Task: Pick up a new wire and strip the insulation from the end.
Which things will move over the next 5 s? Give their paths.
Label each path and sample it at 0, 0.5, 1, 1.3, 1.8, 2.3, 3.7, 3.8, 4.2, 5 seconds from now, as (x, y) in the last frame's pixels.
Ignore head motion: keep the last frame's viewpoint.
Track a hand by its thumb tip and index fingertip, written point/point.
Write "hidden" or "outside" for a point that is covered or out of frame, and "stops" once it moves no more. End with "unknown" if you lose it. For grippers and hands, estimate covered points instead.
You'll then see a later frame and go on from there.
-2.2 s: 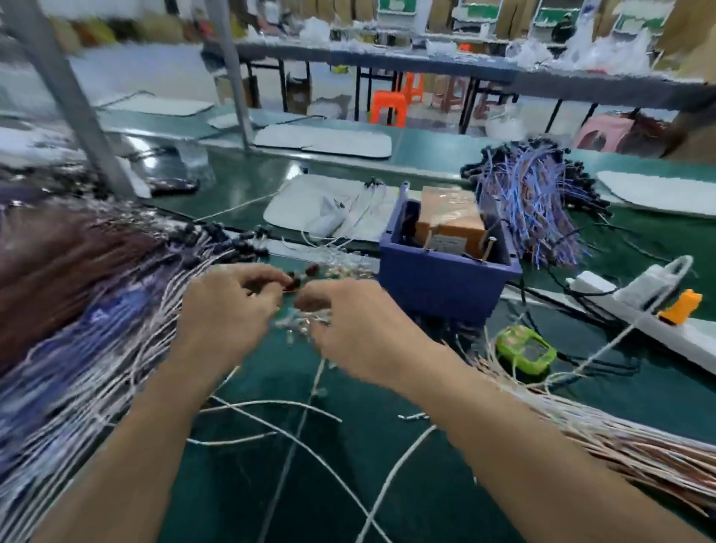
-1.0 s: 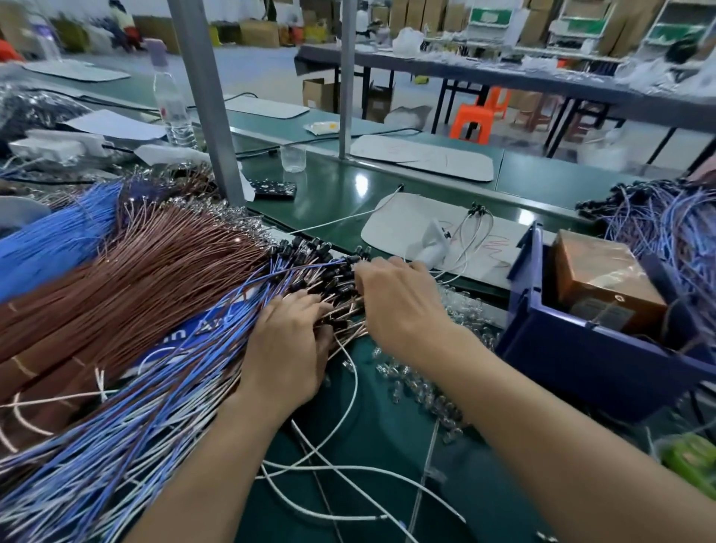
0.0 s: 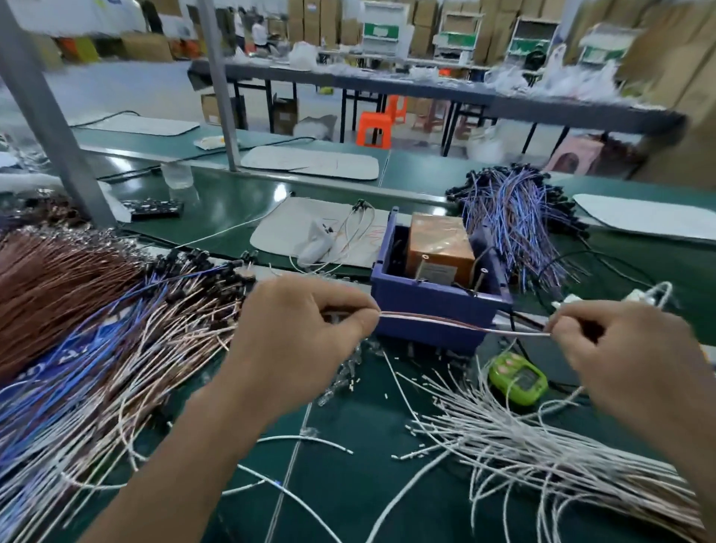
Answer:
white and brown wire pair with black socket: (386, 315) (496, 358) (483, 367) (484, 378) (494, 378) (506, 361) (497, 370) (495, 370) (492, 372) (488, 379)
left hand: (381, 315)/(389, 298) (487, 353)/(499, 340) (448, 357)/(454, 359) (467, 374)/(457, 385) (491, 367)/(462, 369) (415, 317)/(419, 306) (418, 320)/(428, 328) (419, 322)/(430, 330) (409, 310)/(413, 310) (409, 313)/(416, 315)
right hand: (559, 318)/(546, 345) (512, 366)/(494, 345) (514, 369)/(513, 375) (505, 367)/(501, 366) (506, 364)/(498, 381) (533, 360)/(521, 374) (513, 273)/(518, 280) (508, 280)/(514, 285) (498, 285)/(502, 289) (500, 282)/(502, 291)

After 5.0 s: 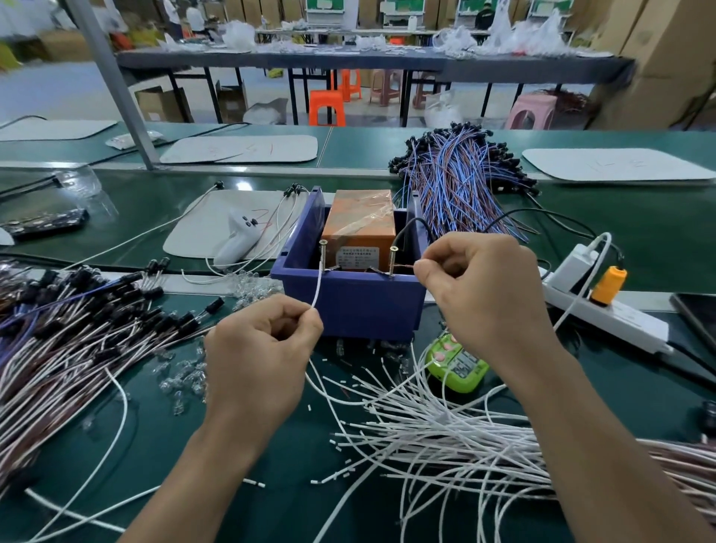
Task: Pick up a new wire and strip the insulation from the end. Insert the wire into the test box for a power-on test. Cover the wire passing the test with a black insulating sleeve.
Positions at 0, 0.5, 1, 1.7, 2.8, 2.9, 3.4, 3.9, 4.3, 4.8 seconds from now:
white and brown wire pair with black socket: (408, 375) (390, 402) (409, 392) (404, 379) (328, 330) (359, 362) (465, 310) (456, 319) (449, 334) (454, 338)
left hand: (313, 311)/(319, 313) (307, 309)/(320, 306) (318, 313)/(324, 314) (278, 294)/(287, 291) (250, 270)/(303, 284) (320, 319)/(359, 316) (399, 382)/(410, 349) (404, 389)/(406, 369) (378, 411)/(392, 366) (384, 375)/(373, 336)
right hand: (415, 260)/(418, 269) (390, 266)/(396, 276) (427, 249)/(434, 263) (427, 258)/(433, 274) (287, 348)/(293, 377) (347, 271)/(343, 325) (547, 178)/(545, 204) (527, 185)/(506, 223) (507, 211)/(499, 233) (480, 260)/(532, 300)

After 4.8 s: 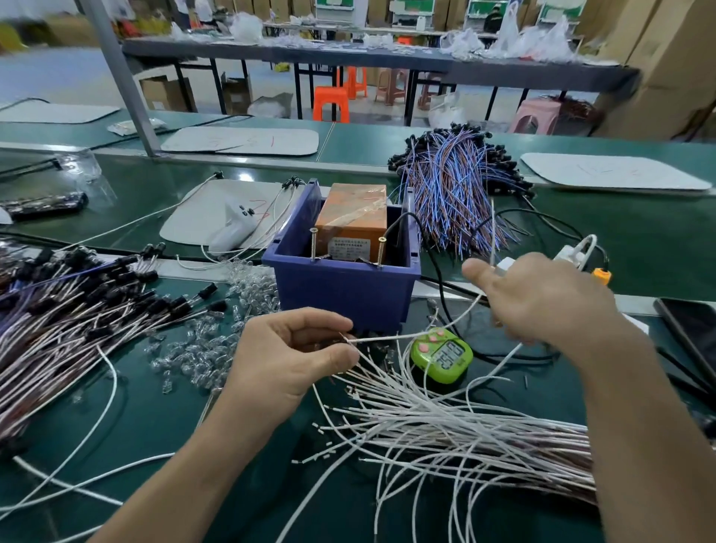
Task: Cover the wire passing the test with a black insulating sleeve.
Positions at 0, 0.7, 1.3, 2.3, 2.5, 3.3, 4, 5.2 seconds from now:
white and brown wire pair with black socket: (436, 328) (357, 345) (470, 374) (473, 388) (477, 388) (473, 390) (468, 389) (469, 379)
left hand: (365, 359)/(357, 323) (340, 317)/(349, 320) (331, 306)/(308, 376) (345, 317)/(325, 370) (343, 322)/(320, 363) (339, 323)/(305, 374) (349, 323)/(313, 375) (261, 319)/(284, 317)
right hand: (466, 255)/(516, 296) (313, 352)/(327, 325) (325, 360)/(332, 384) (330, 361)/(346, 393) (329, 364)/(325, 381) (333, 363)/(348, 393) (336, 354)/(342, 387) (345, 362)/(354, 384)

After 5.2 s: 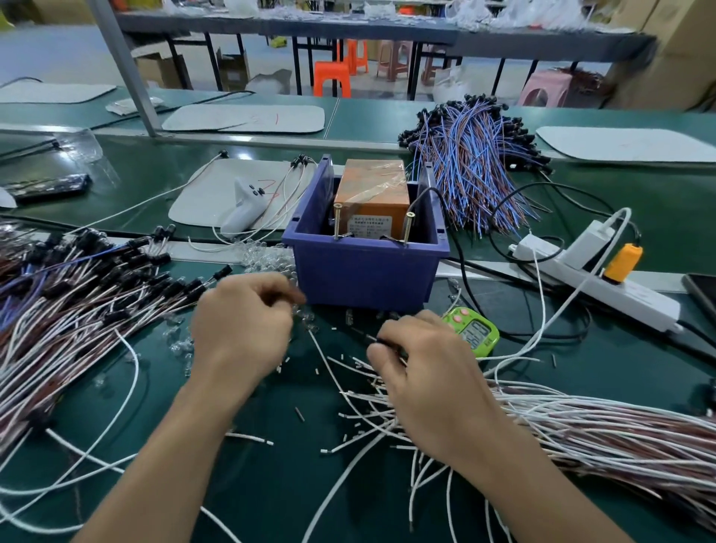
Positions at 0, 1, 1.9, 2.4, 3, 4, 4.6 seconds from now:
white and brown wire pair with black socket: (503, 358) (493, 366) (501, 349) (503, 357) (515, 357) (518, 351) (514, 357)
small clear glass bulb: hidden hidden (383, 313) (390, 321) (382, 320) stops
left hand: (281, 300)/(306, 298) (247, 272)/(248, 247) (390, 316)/(378, 300) (400, 328)/(391, 310) (382, 323)/(381, 308) (380, 332)/(386, 325) (377, 319)/(381, 311)
right hand: (372, 342)/(381, 364) (371, 339)/(376, 360) (383, 337)/(391, 319) (378, 336)/(383, 317) (386, 330)/(387, 315) (391, 335)/(388, 318) (383, 337)/(384, 329)

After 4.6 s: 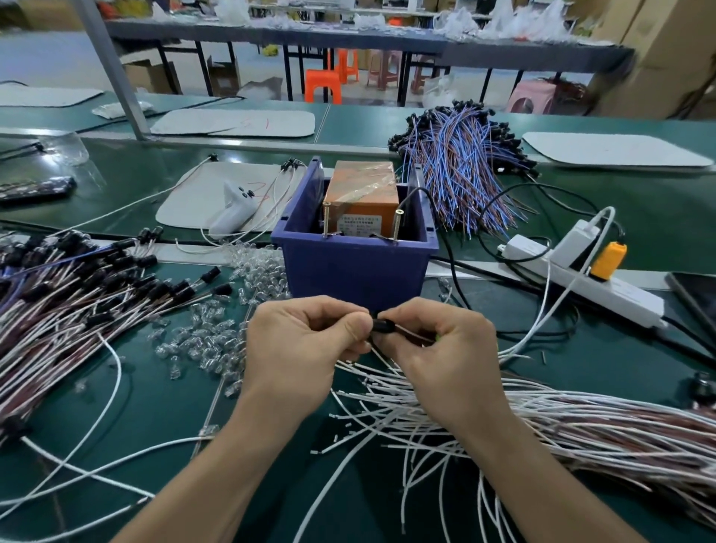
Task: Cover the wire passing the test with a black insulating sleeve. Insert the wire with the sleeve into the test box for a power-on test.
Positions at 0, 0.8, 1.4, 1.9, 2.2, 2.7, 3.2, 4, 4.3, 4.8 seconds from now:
white and brown wire pair with black socket: (503, 353) (483, 349) (479, 334) (409, 317) (409, 308) (423, 324) (390, 323) (441, 298) (407, 302) (325, 314)
small clear glass bulb: (371, 324) (360, 340) (357, 331) (435, 183) (542, 108) (604, 303) hidden hidden hidden hidden
left hand: (367, 317)/(371, 308) (363, 345)/(363, 338) (360, 331)/(357, 327) (391, 324)/(398, 279) (388, 306)/(394, 261) (381, 306)/(386, 323) (369, 294)/(391, 302) (280, 280)/(281, 279) (336, 313)/(335, 323) (324, 279)/(332, 265)
right hand: (373, 336)/(374, 326) (359, 351)/(361, 346) (352, 347)/(356, 342) (420, 215)/(400, 223) (525, 138)/(494, 129) (601, 258)/(560, 254) (378, 328)/(354, 281) (484, 270)/(468, 288) (436, 290)/(431, 314) (333, 312)/(327, 337)

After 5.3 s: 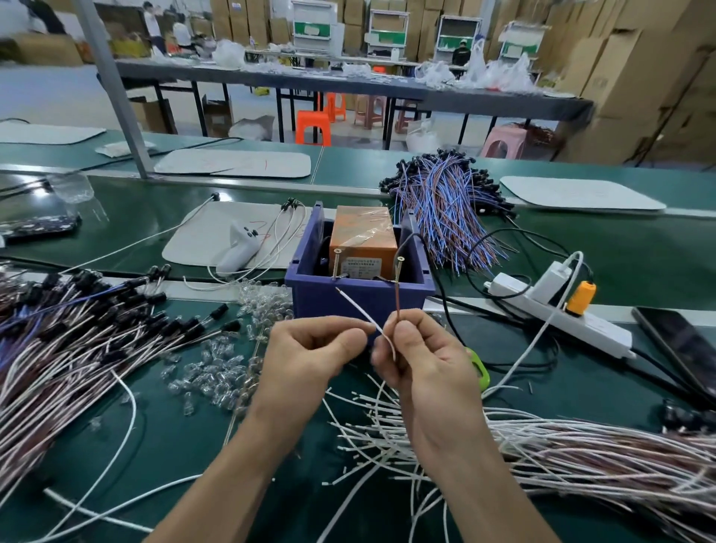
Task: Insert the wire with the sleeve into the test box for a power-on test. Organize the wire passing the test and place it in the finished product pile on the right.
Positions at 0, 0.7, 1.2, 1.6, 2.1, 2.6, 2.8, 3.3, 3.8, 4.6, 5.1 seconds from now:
white and brown wire pair with black socket: (392, 341) (446, 385) (437, 354) (420, 349) (425, 352) (434, 351) (437, 352) (460, 373) (545, 392) (563, 441) (571, 446)
left hand: (362, 336)/(374, 334) (325, 306)/(336, 316) (318, 296)/(314, 289) (298, 304)/(301, 296) (308, 299)/(314, 297) (312, 301)/(318, 298) (314, 300)/(319, 298) (279, 292)/(299, 297) (363, 322)/(356, 333) (415, 415)/(429, 406) (425, 432)/(438, 428)
right hand: (391, 323)/(381, 334) (443, 260)/(435, 274) (425, 280)/(428, 289) (432, 281)/(434, 293) (430, 279)/(434, 294) (431, 279)/(436, 297) (433, 276)/(435, 293) (455, 304)/(463, 325) (613, 366)/(620, 394) (675, 459)/(673, 467) (532, 445)/(528, 431)

